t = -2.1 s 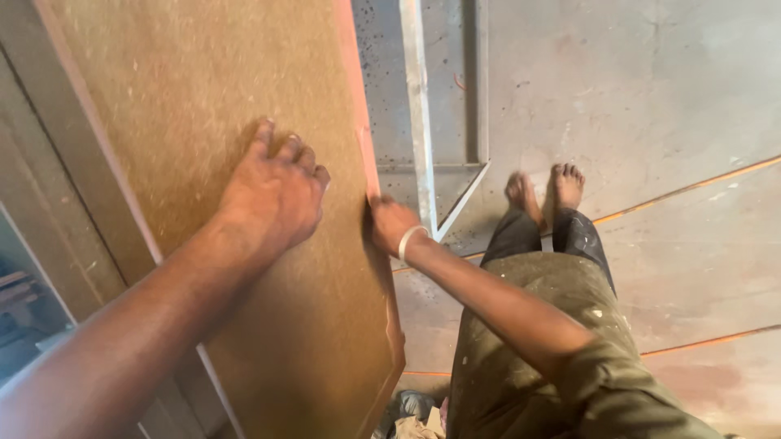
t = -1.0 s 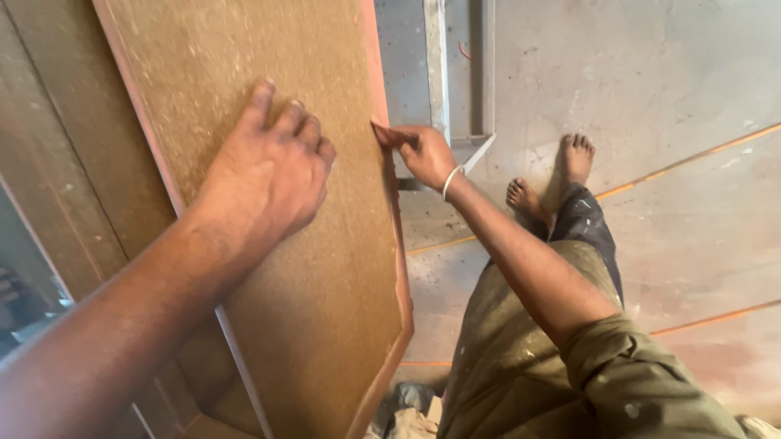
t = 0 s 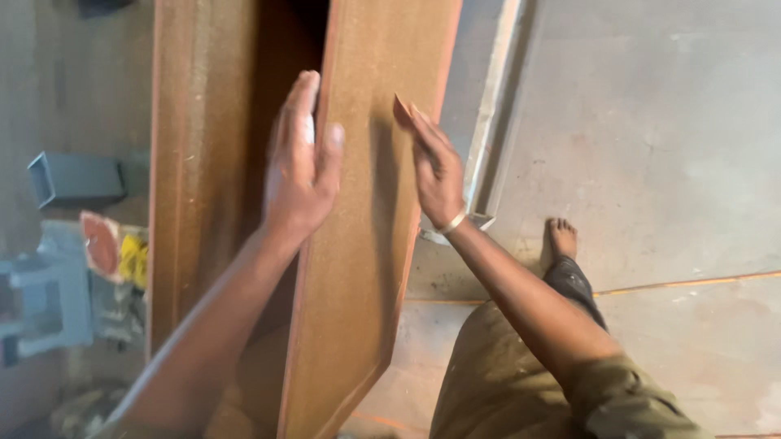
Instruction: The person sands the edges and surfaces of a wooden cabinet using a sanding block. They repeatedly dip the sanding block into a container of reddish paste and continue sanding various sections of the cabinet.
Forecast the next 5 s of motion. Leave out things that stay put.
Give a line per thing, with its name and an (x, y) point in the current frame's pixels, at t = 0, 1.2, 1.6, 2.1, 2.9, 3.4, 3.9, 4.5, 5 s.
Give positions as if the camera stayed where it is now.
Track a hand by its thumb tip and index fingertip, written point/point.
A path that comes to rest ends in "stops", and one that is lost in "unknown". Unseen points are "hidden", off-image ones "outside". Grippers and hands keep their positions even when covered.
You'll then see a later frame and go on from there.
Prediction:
flat metal putty scraper coated in reddish paste: (404, 116) (404, 55) (400, 148) (369, 78) (432, 281) outside outside (142, 428) (116, 275)
left hand: (337, 133)/(318, 79) (381, 114)/(358, 66) (387, 109)/(375, 39) (382, 94)/outside (349, 385)/(332, 349) outside outside outside (147, 340)/(157, 333)
right hand: (410, 152)/(400, 125) (414, 64)/(401, 51) (416, 143)/(400, 130) (397, 90)/(373, 62) (443, 286)/(418, 261) outside outside (144, 429)/(140, 421) (115, 277)/(122, 275)

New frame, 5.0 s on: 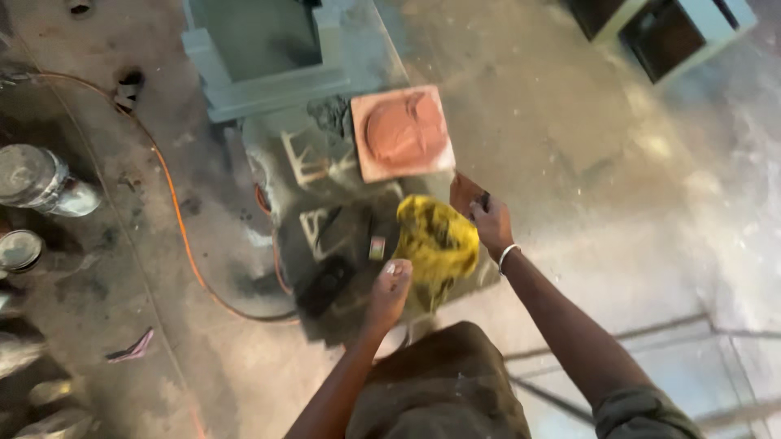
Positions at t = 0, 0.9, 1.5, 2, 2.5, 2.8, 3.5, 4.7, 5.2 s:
flat metal putty scraper coated in reddish paste: (469, 198) (394, 147) (395, 151) (374, 158) (552, 285) (754, 357) (751, 409) outside outside
left hand: (406, 271)/(407, 270) (399, 178)/(389, 177) (398, 179)/(388, 177) (412, 192)/(401, 195) (568, 287)/(563, 288) (757, 354)/(755, 363) outside outside outside
right hand: (471, 201)/(469, 203) (402, 150)/(397, 150) (393, 155)/(392, 154) (371, 154)/(375, 156) (515, 249)/(512, 292) (737, 349)/(779, 370) outside outside outside

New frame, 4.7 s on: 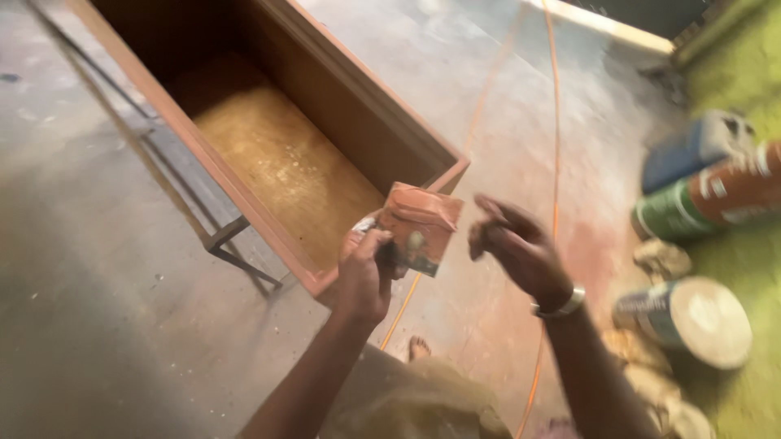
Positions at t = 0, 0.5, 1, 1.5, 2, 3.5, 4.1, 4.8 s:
flat metal putty scraper coated in reddish paste: (419, 228) (429, 217) (441, 223) (435, 239) (455, 236) (381, 314) (404, 356) (457, 277)
left hand: (385, 233)/(395, 217) (405, 231)/(408, 213) (417, 238)/(419, 216) (416, 252)/(416, 232) (439, 251)/(438, 227) (362, 338)/(364, 317) (375, 361)/(382, 339) (442, 289)/(441, 267)
right hand: (491, 233)/(474, 201) (468, 164)/(476, 107) (467, 161)/(463, 107) (484, 136)/(475, 95) (488, 140)/(481, 90) (458, 236)/(460, 190) (453, 337)/(422, 322) (499, 141)/(479, 108)

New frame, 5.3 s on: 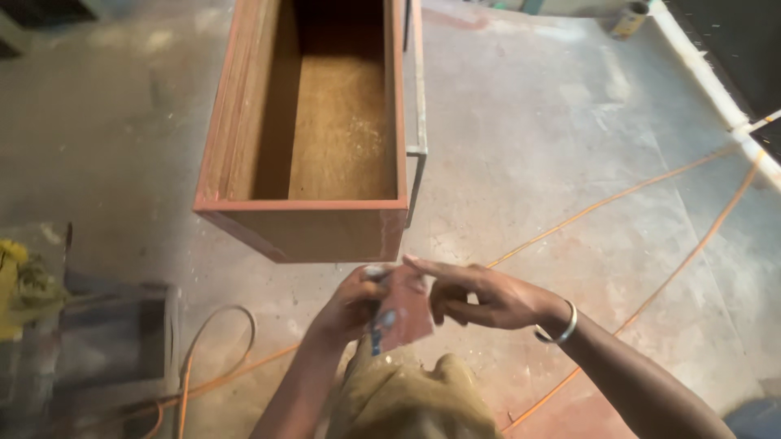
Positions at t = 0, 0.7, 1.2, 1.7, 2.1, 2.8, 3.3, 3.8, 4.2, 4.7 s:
flat metal putty scraper coated in reddish paste: (402, 310) (475, 189) (483, 148) (476, 91) (429, 27) (409, 26) (410, 35) (410, 44) (417, 90) (428, 125)
left hand: (381, 290)/(403, 276) (449, 193)/(466, 183) (455, 148)/(465, 134) (454, 87)/(461, 83) (412, 36)/(418, 31) (399, 35)/(394, 32) (406, 43)/(401, 38) (399, 58)/(399, 52) (403, 101)/(398, 91) (415, 140)/(408, 127)
right hand: (449, 299)/(417, 244) (533, 190)/(500, 186) (518, 114)/(488, 89) (501, 53)/(472, 42) outside outside (382, 7)/outside outside (381, 64)/(351, 23) (375, 57)/(357, 7)

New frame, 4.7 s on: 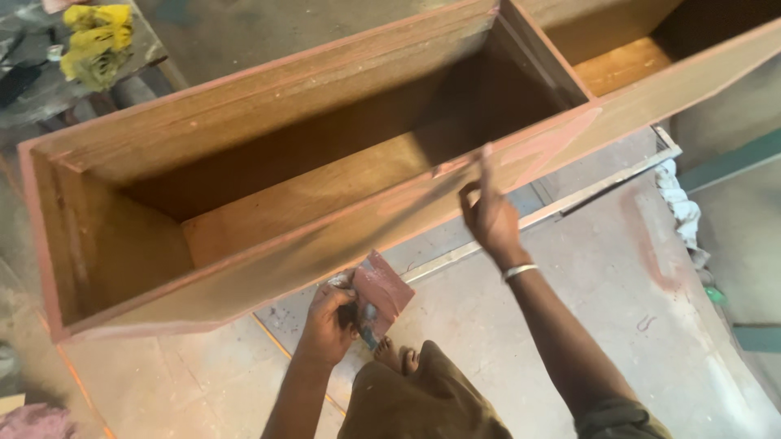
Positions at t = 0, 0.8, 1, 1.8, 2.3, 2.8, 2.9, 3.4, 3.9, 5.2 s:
flat metal putty scraper coated in reddish paste: (381, 298) (330, 339) (302, 347) (173, 391) outside (317, 380) (369, 369) (518, 272) (569, 139) (585, 46)
left hand: (350, 292)/(366, 277) (299, 344)/(312, 318) (266, 350)/(279, 325) (138, 394)/(161, 376) outside/(121, 423) (286, 367)/(309, 351) (337, 352)/(361, 340) (489, 252)/(507, 254) (530, 135)/(538, 136) (577, 61)/(572, 49)
right hand: (460, 200)/(482, 153) (379, 242)/(378, 201) (381, 228)/(394, 183) (305, 275)/(310, 241) (165, 387)/(135, 351) (372, 369)/(326, 344) (416, 364)/(378, 335) (585, 320)/(560, 285) (639, 120)/(627, 76) (525, 25)/outside

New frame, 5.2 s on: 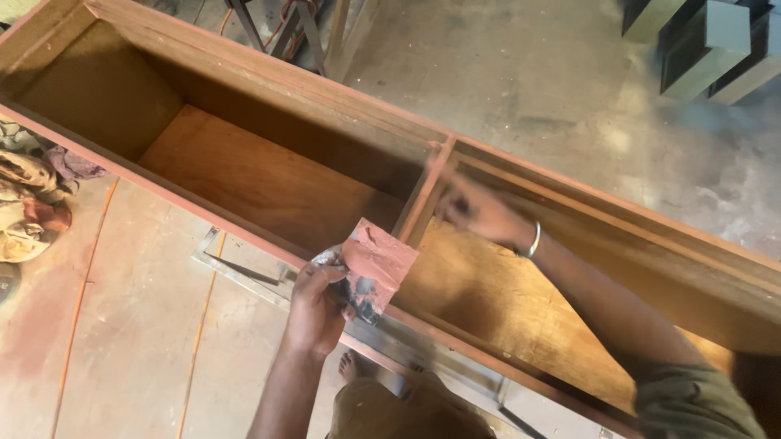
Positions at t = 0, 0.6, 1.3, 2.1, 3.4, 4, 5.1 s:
flat metal putty scraper coated in reddish paste: (376, 266) (363, 264) (336, 278) (312, 307) (324, 378) (423, 418) outside
left hand: (340, 267)/(356, 255) (328, 268)/(345, 255) (300, 286)/(318, 267) (280, 312)/(297, 296) (295, 361)/(313, 353) (391, 390)/(408, 394) outside
right hand: (455, 209)/(434, 155) (437, 241)/(413, 190) (425, 282)/(386, 240) (435, 265)/(398, 222) (381, 273)/(376, 269) outside outside

